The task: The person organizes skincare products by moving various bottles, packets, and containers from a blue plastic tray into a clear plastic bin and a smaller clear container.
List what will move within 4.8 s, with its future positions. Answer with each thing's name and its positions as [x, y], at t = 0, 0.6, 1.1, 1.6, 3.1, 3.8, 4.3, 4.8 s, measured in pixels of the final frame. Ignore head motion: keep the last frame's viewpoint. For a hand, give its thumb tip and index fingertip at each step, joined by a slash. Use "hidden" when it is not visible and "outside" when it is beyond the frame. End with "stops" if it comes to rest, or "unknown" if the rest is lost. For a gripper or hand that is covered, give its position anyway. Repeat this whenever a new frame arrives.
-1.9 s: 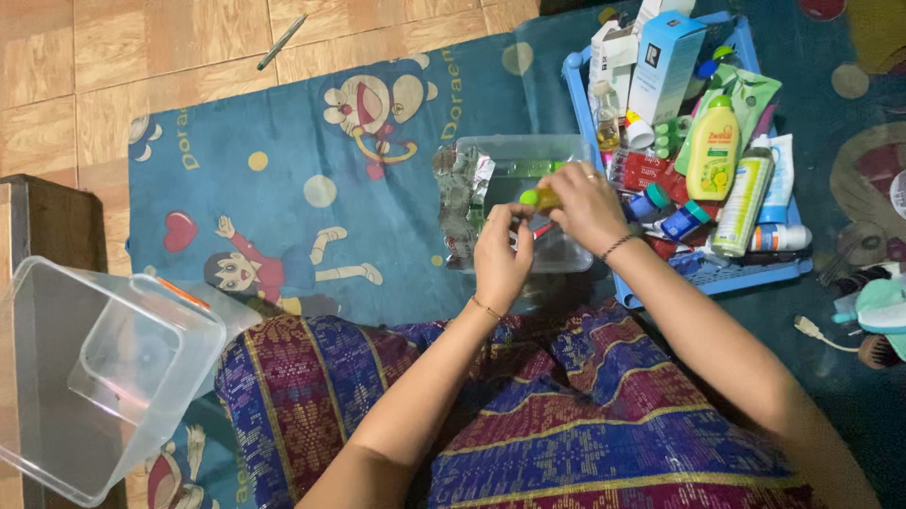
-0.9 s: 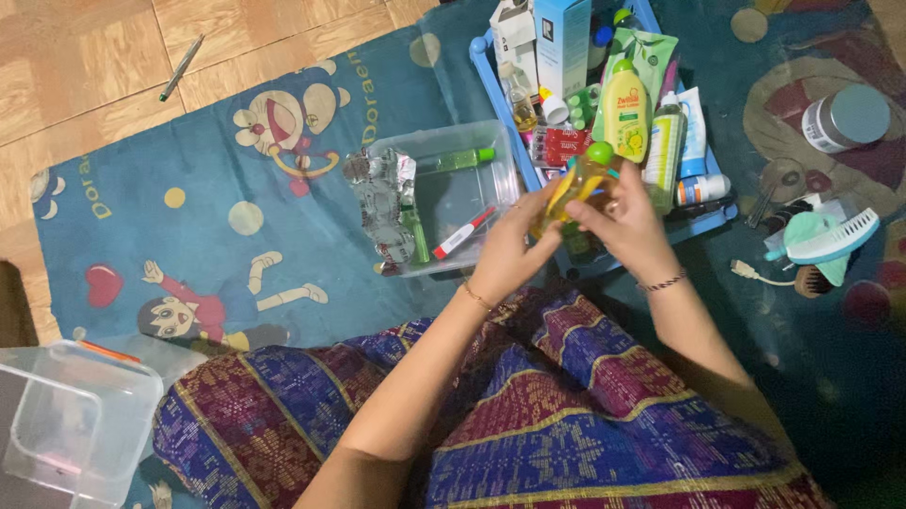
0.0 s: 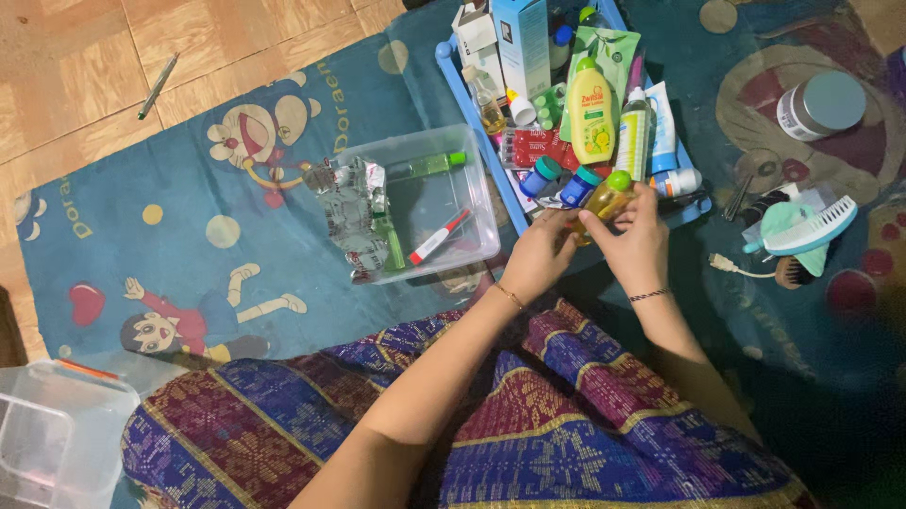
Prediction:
yellow oil bottle with green cap: [600, 206] [590, 210] [589, 208] [582, 216] [593, 212] stops
red and white thermometer in clear case: [439, 236] [439, 236] [439, 236] [439, 236] [428, 238] [418, 230] [452, 230] [463, 190]
left hand: [573, 238]/[578, 212] [565, 244]/[565, 213] [564, 250]/[565, 217] [567, 252]/[566, 222] [423, 241]/[424, 223] [426, 230]/[424, 214] [458, 234]/[450, 232] [458, 223]/[461, 229]
right hand: [583, 215]/[629, 186] [573, 218]/[612, 185] [573, 220]/[611, 183] [590, 214]/[609, 191] [458, 240]/[451, 228] [455, 233]/[449, 228] [472, 233]/[459, 218] [484, 212]/[481, 169]

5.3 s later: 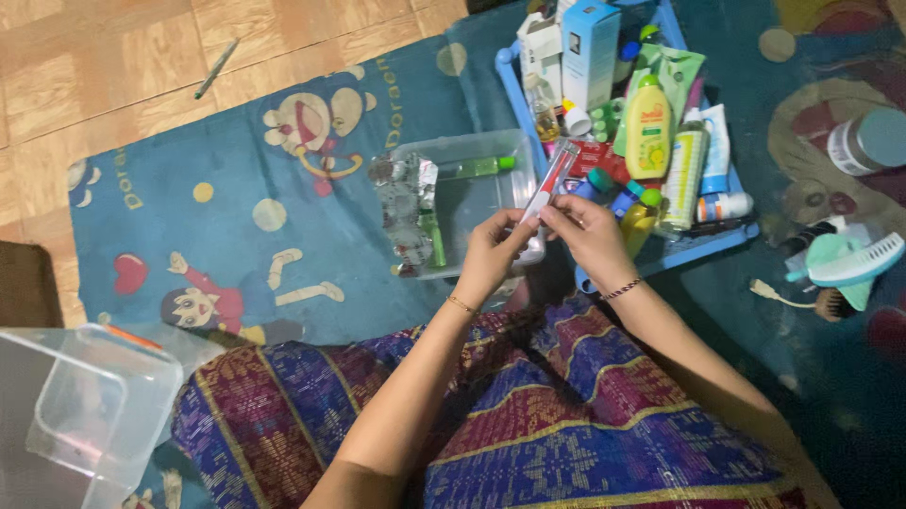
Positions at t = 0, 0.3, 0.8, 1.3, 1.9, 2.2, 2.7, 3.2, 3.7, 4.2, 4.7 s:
red and white thermometer in clear case: [548, 184] [586, 176] [672, 132] [687, 108] [675, 119] [668, 121] [666, 125] [667, 140] [667, 156] [668, 172] [668, 172]
left hand: [534, 224]/[535, 224] [561, 217]/[561, 214] [637, 182]/[645, 162] [675, 158]/[674, 131] [665, 163]/[667, 147] [660, 161]/[668, 145] [648, 164]/[651, 149] [598, 173]/[602, 155] [498, 195]/[495, 179] [488, 197]/[458, 176] [489, 198]/[460, 175]
right hand: [549, 212]/[541, 209] [583, 199]/[576, 194] [667, 150]/[665, 143] [679, 133]/[684, 132] [660, 139]/[670, 135] [660, 145]/[664, 138] [654, 141]/[668, 135] [653, 122]/[660, 125] [529, 156]/[534, 144] [504, 185]/[499, 173] [500, 186]/[493, 161]

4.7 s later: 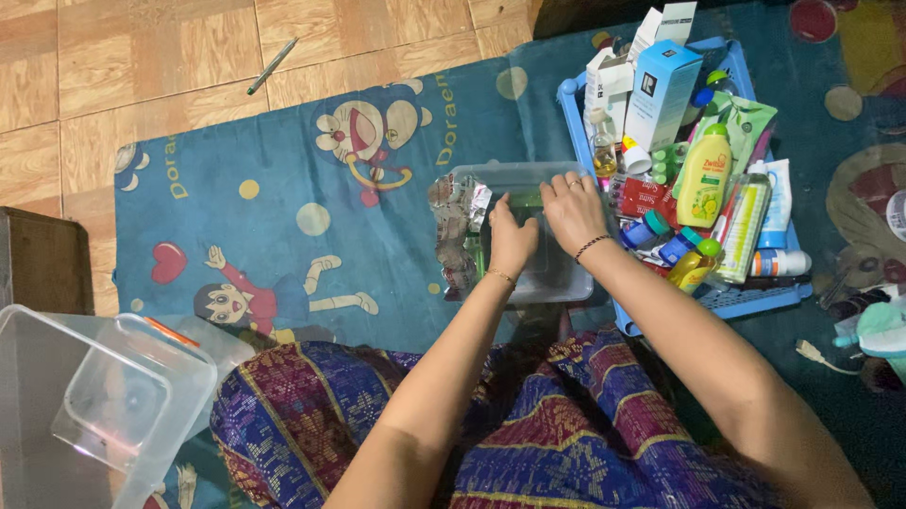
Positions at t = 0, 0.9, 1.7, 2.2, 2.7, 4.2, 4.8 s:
slim clear bottle with green cap: [527, 199] [586, 180] [635, 167] [636, 163] [630, 167] [624, 172] [624, 172]
left hand: [532, 220]/[504, 195] [570, 206]/[558, 174] [623, 201]/[622, 171] [618, 204]/[617, 175] [615, 206]/[617, 180] [440, 223]/[414, 211] [443, 229]/[431, 236]
right hand: [547, 210]/[544, 186] [592, 194]/[604, 169] [635, 174]/[651, 154] [636, 166]/[661, 142] [646, 167]/[660, 147] [493, 217]/[497, 207] [491, 215]/[496, 209]

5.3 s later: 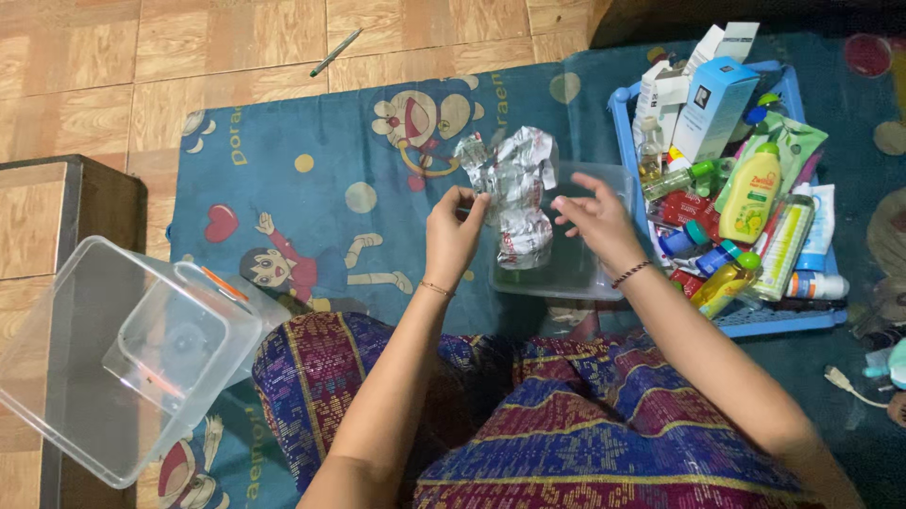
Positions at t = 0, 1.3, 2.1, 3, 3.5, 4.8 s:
crumpled silver foil pill strips: [514, 191] [736, 177] [762, 168] stops
green oil bottle with green label and cap: [518, 239] [518, 239] [518, 239] [518, 239] [518, 239] [505, 224]
left hand: [487, 196]/[478, 205] [669, 218]/[669, 186] [710, 225]/[709, 192] [684, 223]/[692, 200] [594, 209]/[599, 188] [487, 237]/[496, 212]
right hand: [562, 202]/[572, 181] [750, 211]/[749, 199] [778, 198]/[777, 189] [800, 204]/[797, 197] [720, 169]/[721, 154] [518, 234]/[524, 217]

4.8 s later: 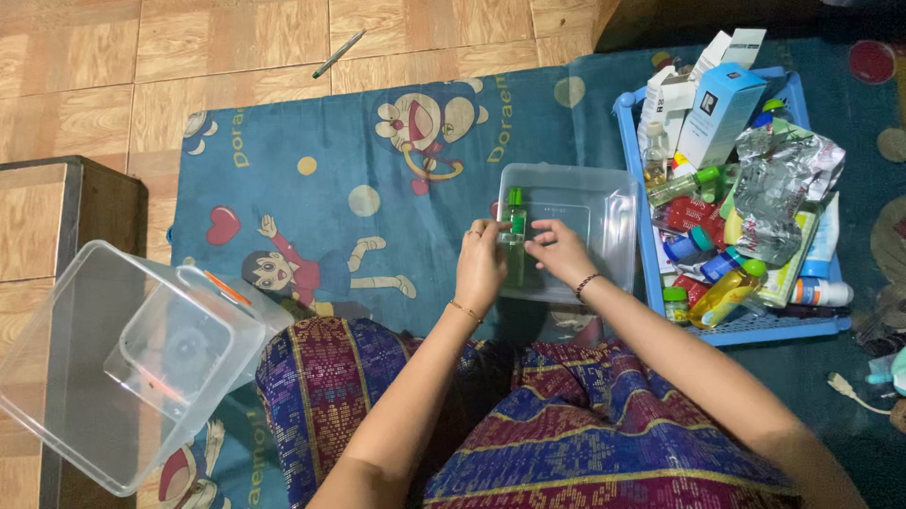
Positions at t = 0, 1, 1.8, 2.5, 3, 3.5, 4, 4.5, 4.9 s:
green oil bottle with green label and cap: [515, 236] [515, 235] [562, 222] [644, 224] [790, 235] [900, 268] [868, 250] [845, 230] [837, 226]
left hand: [498, 250]/[507, 225] [498, 255]/[509, 230] [531, 245]/[528, 220] [632, 276]/[615, 232] [740, 291]/[748, 239] [810, 326]/[836, 291] [802, 340]/[833, 299] [791, 320]/[817, 288] [788, 319]/[812, 287]
right hand: [527, 245]/[533, 227] [520, 255]/[537, 217] [554, 243]/[575, 212] [623, 253]/[651, 218] [747, 261]/[796, 234] [853, 282]/outside [842, 265]/[890, 253] [823, 245]/[846, 233] [818, 239]/[838, 241]

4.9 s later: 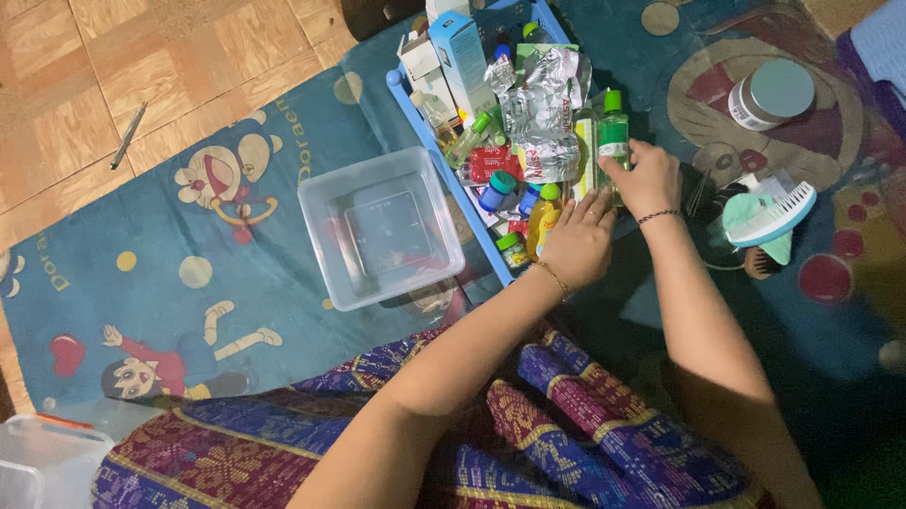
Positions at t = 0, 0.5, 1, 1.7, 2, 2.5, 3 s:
green oil bottle with green label and cap: [612, 141] [613, 141] [624, 169] stops
small clear square plastic container: [381, 228] [381, 228] [381, 228] [381, 228] [381, 228] [391, 245] [391, 245]
left hand: [602, 244]/[610, 207] [602, 250]/[609, 205] [596, 248]/[602, 208] [429, 256]/[423, 224] [323, 267]/[304, 244] [328, 278]/[315, 271] [329, 278]/[318, 272]
right hand: [599, 160]/[620, 154] [599, 160]/[629, 153] [627, 160]/[652, 146] [521, 172]/[522, 155] [446, 222]/[450, 202] [448, 242]/[451, 218] [453, 239]/[454, 222]

